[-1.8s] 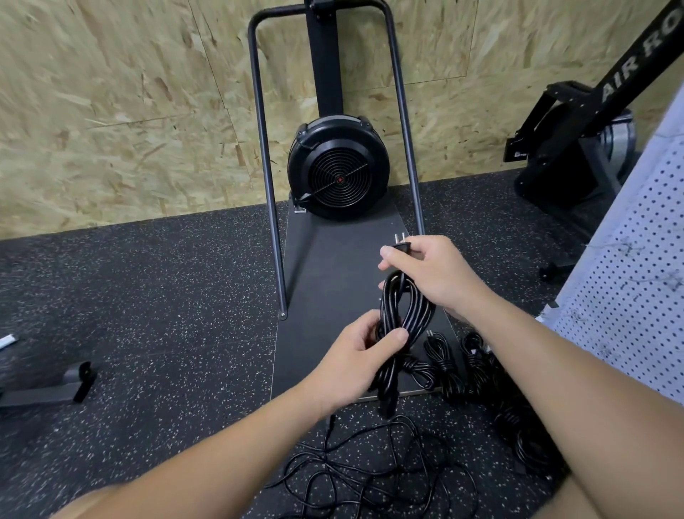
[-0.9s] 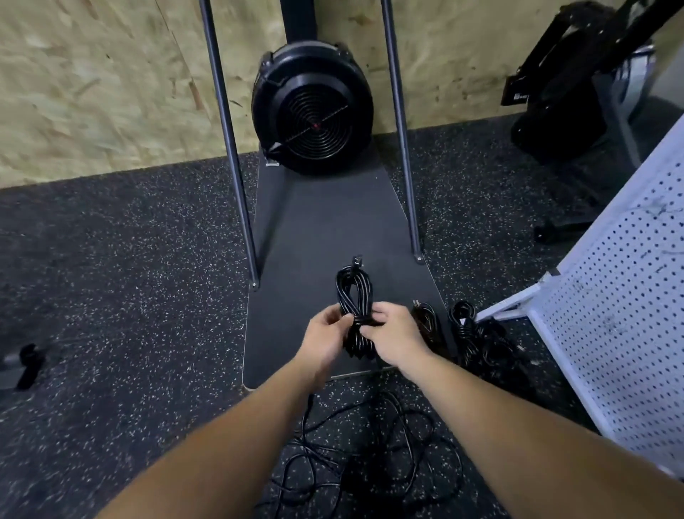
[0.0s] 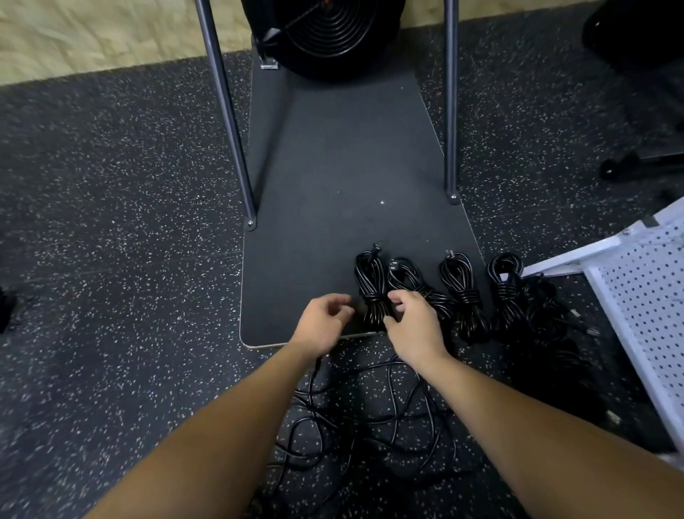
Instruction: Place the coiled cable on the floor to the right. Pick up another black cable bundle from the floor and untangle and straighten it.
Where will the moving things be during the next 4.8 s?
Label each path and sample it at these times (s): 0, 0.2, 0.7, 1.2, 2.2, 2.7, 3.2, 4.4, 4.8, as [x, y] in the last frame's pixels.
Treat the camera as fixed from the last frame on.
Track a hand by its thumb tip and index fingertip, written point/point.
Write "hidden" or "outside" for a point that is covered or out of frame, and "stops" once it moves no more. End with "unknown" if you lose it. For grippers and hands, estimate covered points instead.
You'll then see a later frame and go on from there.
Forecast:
black power cable: [358, 419] [358, 419] [341, 452] [347, 467] [346, 450] outside outside [319, 342] [295, 344]
left hand: [350, 309]/[351, 300] [342, 336]/[344, 327] [304, 431]/[310, 410] [301, 419]/[304, 414] [316, 390]/[309, 393] [310, 367]/[310, 362] [266, 334]/[240, 346] [266, 261]/[289, 295] [227, 237]/[267, 272]
right hand: [389, 318]/[389, 295] [365, 338]/[365, 316] [350, 450]/[353, 411] [391, 447]/[383, 437] [354, 410]/[352, 396] [321, 384]/[312, 386] [301, 435]/[352, 454] [341, 322]/[346, 285] [346, 305]/[350, 368]

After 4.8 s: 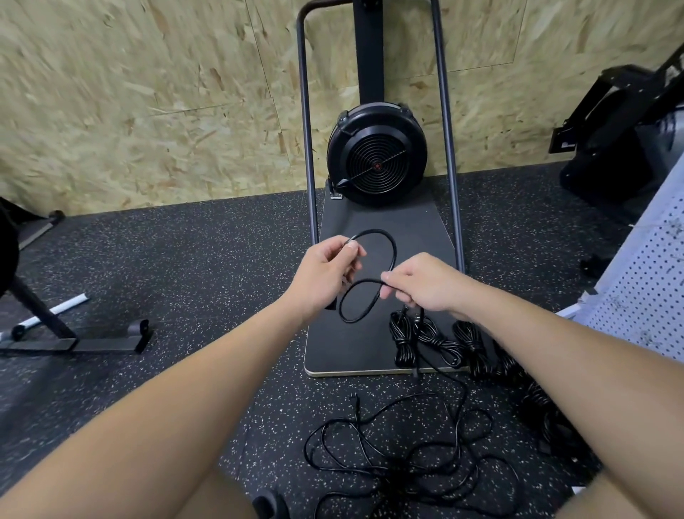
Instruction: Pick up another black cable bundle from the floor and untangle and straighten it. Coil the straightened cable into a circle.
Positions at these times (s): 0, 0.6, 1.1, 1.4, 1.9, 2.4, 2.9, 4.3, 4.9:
black power cable: [369, 280] [335, 265] [365, 288] [383, 288] [382, 299] [393, 297] [391, 282] [362, 273] [353, 267]
left hand: [352, 246]/[360, 261] [313, 233]/[322, 247] [360, 247]/[383, 260] [384, 302]/[401, 283] [393, 313]/[406, 300] [412, 308]/[419, 310] [408, 278]/[412, 296] [372, 262]/[393, 282] [375, 255]/[379, 268]
right hand: [385, 273]/[386, 299] [389, 330]/[397, 325] [396, 270]/[392, 276] [394, 257]/[404, 240] [388, 251]/[420, 271] [382, 238]/[408, 257] [402, 208]/[387, 227] [398, 265]/[393, 250] [399, 241]/[399, 247]

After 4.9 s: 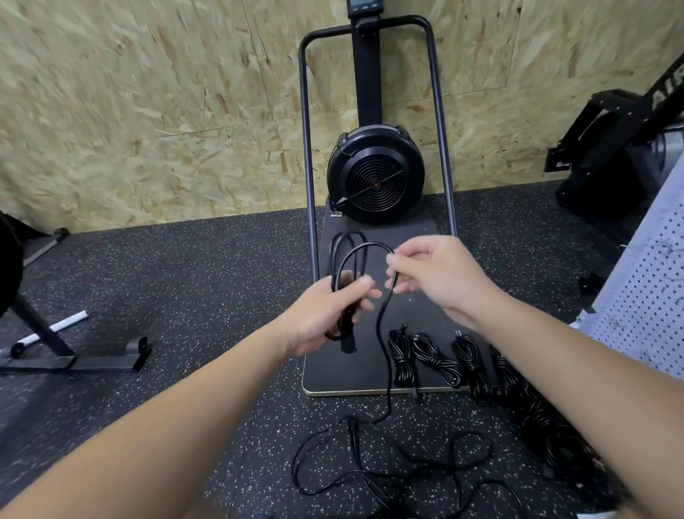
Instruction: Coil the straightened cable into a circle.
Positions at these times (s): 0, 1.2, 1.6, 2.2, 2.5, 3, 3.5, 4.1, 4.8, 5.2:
black power cable: [348, 287] [339, 264] [313, 255] [366, 297] [350, 280] [354, 290] [370, 287] [314, 257] [355, 291] [329, 270]
left hand: [370, 276]/[374, 288] [360, 259]/[361, 267] [330, 249]/[335, 249] [395, 323]/[391, 313] [367, 296]/[373, 286] [377, 283]/[384, 298] [395, 292]/[391, 299] [337, 248]/[333, 252] [384, 300]/[386, 302] [354, 273]/[359, 270]
right hand: [393, 262]/[393, 267] [384, 328]/[374, 321] [372, 334]/[373, 336] [373, 273]/[372, 279] [381, 314]/[392, 297] [385, 261]/[381, 270] [395, 238]/[401, 251] [362, 353]/[367, 340] [367, 278]/[363, 290] [376, 322]/[382, 310]

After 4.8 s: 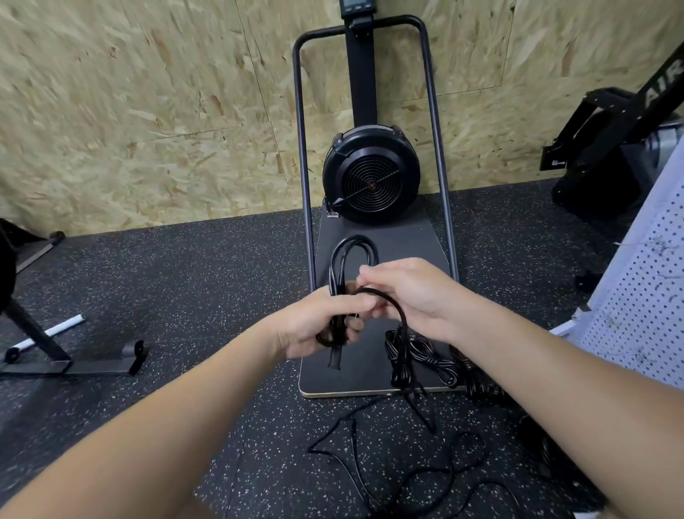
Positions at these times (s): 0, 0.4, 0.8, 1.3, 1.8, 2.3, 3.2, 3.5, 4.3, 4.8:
black power cable: [347, 292] [322, 272] [334, 285] [348, 284] [331, 273] [322, 271] [292, 271] [350, 310] [357, 295] [341, 281]
left hand: [376, 301]/[379, 303] [347, 275]/[352, 271] [367, 301]/[360, 297] [374, 283]/[374, 291] [352, 271]/[353, 282] [344, 264]/[348, 271] [316, 254]/[318, 271] [378, 343]/[380, 327] [379, 293]/[390, 303] [368, 278]/[368, 283]
right hand: [359, 279]/[356, 291] [370, 323]/[375, 311] [375, 251]/[378, 248] [372, 249]/[382, 238] [379, 323]/[368, 310] [368, 357]/[360, 327] [359, 302]/[366, 301] [349, 297]/[362, 298] [390, 243]/[385, 266] [386, 269]/[386, 258]

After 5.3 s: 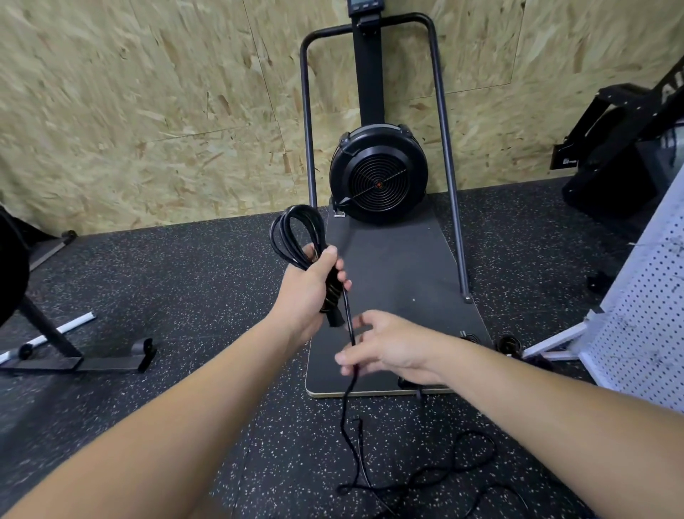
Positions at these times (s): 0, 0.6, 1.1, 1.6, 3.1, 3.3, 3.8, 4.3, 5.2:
black power cable: [313, 260] [353, 304] [329, 282] [361, 299] [386, 292] [355, 266] [315, 263] [333, 278] [340, 278]
left hand: [337, 251]/[332, 255] [387, 298]/[382, 308] [357, 296]/[359, 283] [393, 315]/[394, 309] [408, 303]/[405, 323] [379, 271]/[381, 291] [339, 260]/[341, 271] [351, 265]/[351, 292] [361, 277]/[367, 295]
right hand: [342, 367]/[346, 337] [371, 281]/[376, 286] [392, 258]/[396, 269] [378, 266]/[392, 261] [385, 222]/[387, 251] [394, 240]/[370, 271] [367, 301]/[363, 307] [377, 303]/[376, 288] [380, 304]/[396, 307]

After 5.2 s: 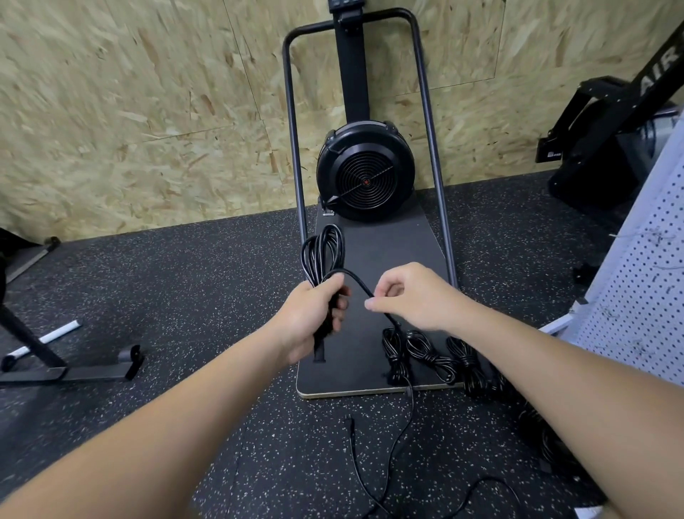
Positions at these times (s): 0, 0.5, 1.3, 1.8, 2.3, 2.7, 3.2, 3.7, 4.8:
black power cable: [323, 278] [352, 284] [307, 263] [298, 261] [288, 266] [316, 295] [326, 293] [321, 287] [350, 290]
left hand: [344, 277]/[351, 295] [365, 268]/[370, 307] [331, 256]/[334, 273] [331, 258]/[333, 264] [321, 260]/[313, 279] [339, 262]/[334, 309] [346, 301]/[345, 310] [345, 293]/[340, 304] [383, 314]/[384, 320]
right hand: [364, 304]/[379, 306] [380, 242]/[376, 260] [338, 347]/[346, 342] [332, 331]/[336, 334] [335, 301]/[330, 285] [361, 268]/[352, 261] [354, 298]/[356, 282] [400, 258]/[400, 275] [352, 268]/[376, 236]

